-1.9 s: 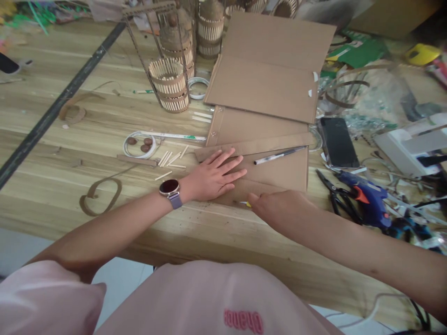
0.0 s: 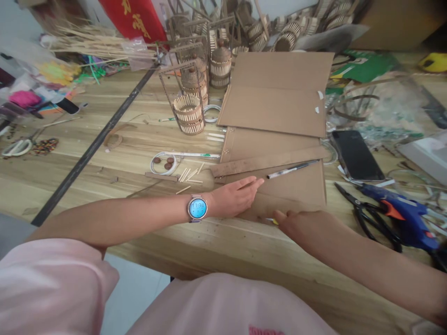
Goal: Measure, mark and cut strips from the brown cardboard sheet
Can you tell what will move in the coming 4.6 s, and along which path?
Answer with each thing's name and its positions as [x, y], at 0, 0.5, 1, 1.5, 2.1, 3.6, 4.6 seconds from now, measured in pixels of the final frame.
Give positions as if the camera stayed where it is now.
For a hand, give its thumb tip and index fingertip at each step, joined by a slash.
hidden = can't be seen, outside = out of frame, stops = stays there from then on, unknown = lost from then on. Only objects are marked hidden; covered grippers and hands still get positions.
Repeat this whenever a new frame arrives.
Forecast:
yellow and black utility knife: [275, 221] [272, 221] [272, 221] [275, 222] [285, 225] [283, 227] [309, 237]
left hand: [249, 204]/[254, 195] [249, 196]/[254, 192] [257, 205]/[270, 191] [257, 204]/[271, 190] unknown
right hand: [300, 225]/[284, 224] [296, 224]/[285, 224] [300, 227]/[281, 221] [302, 226]/[285, 224] [311, 228]/[291, 223] [314, 234]/[294, 228] [340, 239]/[304, 220]

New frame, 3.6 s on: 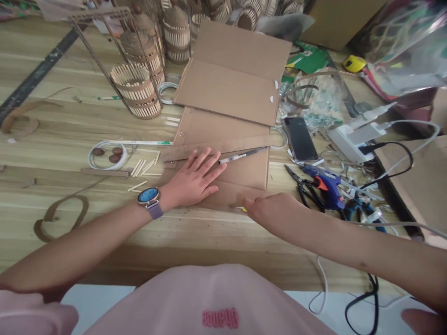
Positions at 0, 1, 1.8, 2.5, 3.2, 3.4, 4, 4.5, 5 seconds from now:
yellow and black utility knife: [244, 209] [264, 214] [275, 217] [278, 219] [290, 221] [296, 222] [260, 212] [229, 202] [227, 202]
brown cardboard sheet with scored edge: [221, 158] [221, 158] [221, 158] [221, 158] [224, 162] [225, 164] [230, 161] stops
right hand: [267, 211]/[252, 209] [286, 212]/[261, 200] [293, 214]/[283, 217] [284, 217]/[285, 219] [289, 220]/[283, 216] [295, 224]/[291, 221] [259, 215]/[263, 214] [230, 205]/[237, 205] [226, 206]/[232, 204]

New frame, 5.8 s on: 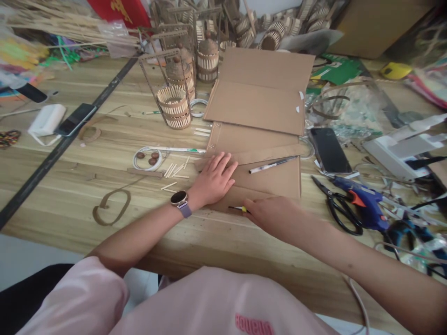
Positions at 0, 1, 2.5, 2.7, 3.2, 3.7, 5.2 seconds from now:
yellow and black utility knife: [244, 209] [251, 213] [313, 229] [318, 230] [320, 233] hidden [229, 210]
left hand: [233, 180]/[235, 164] [232, 180]/[236, 164] [231, 180]/[236, 165] [231, 180]/[236, 164] [231, 180]/[235, 164] [231, 179]/[235, 163] [232, 188]/[240, 174]
right hand: [254, 210]/[254, 212] [273, 214]/[263, 216] [321, 228]/[317, 227] [320, 230]/[325, 233] [321, 232]/[322, 233] unknown

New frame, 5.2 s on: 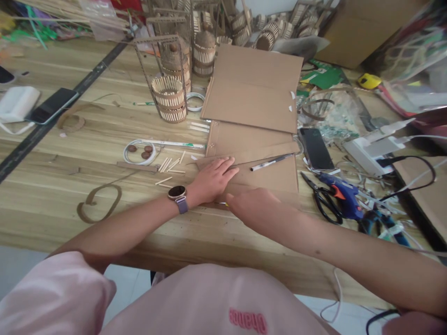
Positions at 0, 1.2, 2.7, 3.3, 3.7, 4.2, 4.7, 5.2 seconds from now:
yellow and black utility knife: [226, 205] [258, 212] [219, 202] [212, 201] [215, 203] [252, 210] [217, 201] [213, 201]
right hand: [253, 204]/[241, 209] [278, 211]/[263, 211] [233, 205]/[228, 202] [238, 212]/[220, 197] [245, 204]/[232, 204] [266, 210]/[256, 208] [222, 203]/[224, 197] [220, 203]/[221, 196]

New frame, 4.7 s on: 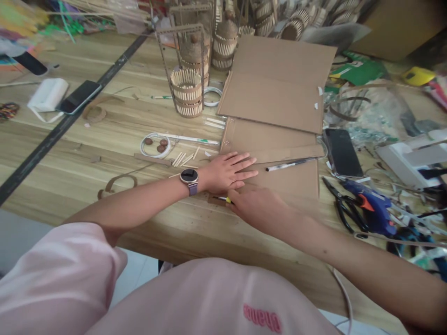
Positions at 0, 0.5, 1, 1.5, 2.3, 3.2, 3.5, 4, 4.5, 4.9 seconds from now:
yellow and black utility knife: [228, 200] [222, 199] [221, 198] [213, 197] hidden [222, 199] [218, 199] [241, 204] [290, 213] [309, 184]
right hand: [234, 202]/[236, 196] [231, 202]/[232, 195] [236, 201]/[233, 199] [245, 202]/[233, 201] unknown

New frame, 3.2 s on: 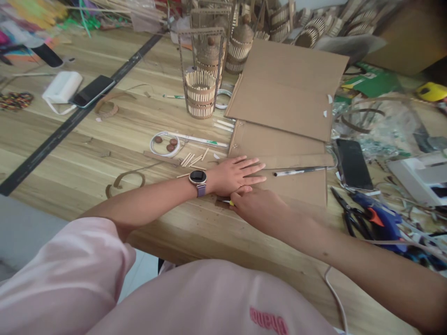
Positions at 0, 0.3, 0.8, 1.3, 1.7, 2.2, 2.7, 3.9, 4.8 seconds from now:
yellow and black utility knife: [231, 203] [229, 202] [250, 209] [301, 223] [323, 195] stops
left hand: [249, 189]/[264, 179] [250, 187]/[264, 179] [250, 189]/[264, 178] [249, 188]/[263, 178] [253, 190]/[258, 180] [224, 198]/[222, 188] [229, 197]/[225, 186] [220, 194]/[221, 184] [203, 205]/[224, 203]
right hand: [246, 203]/[239, 198] [254, 204]/[242, 203] [275, 213]/[261, 213] [293, 220]/[293, 217] [300, 190]/[304, 183] [343, 223]/[341, 214] [338, 233]/[321, 220] [324, 228]/[320, 213] [311, 229]/[305, 222]

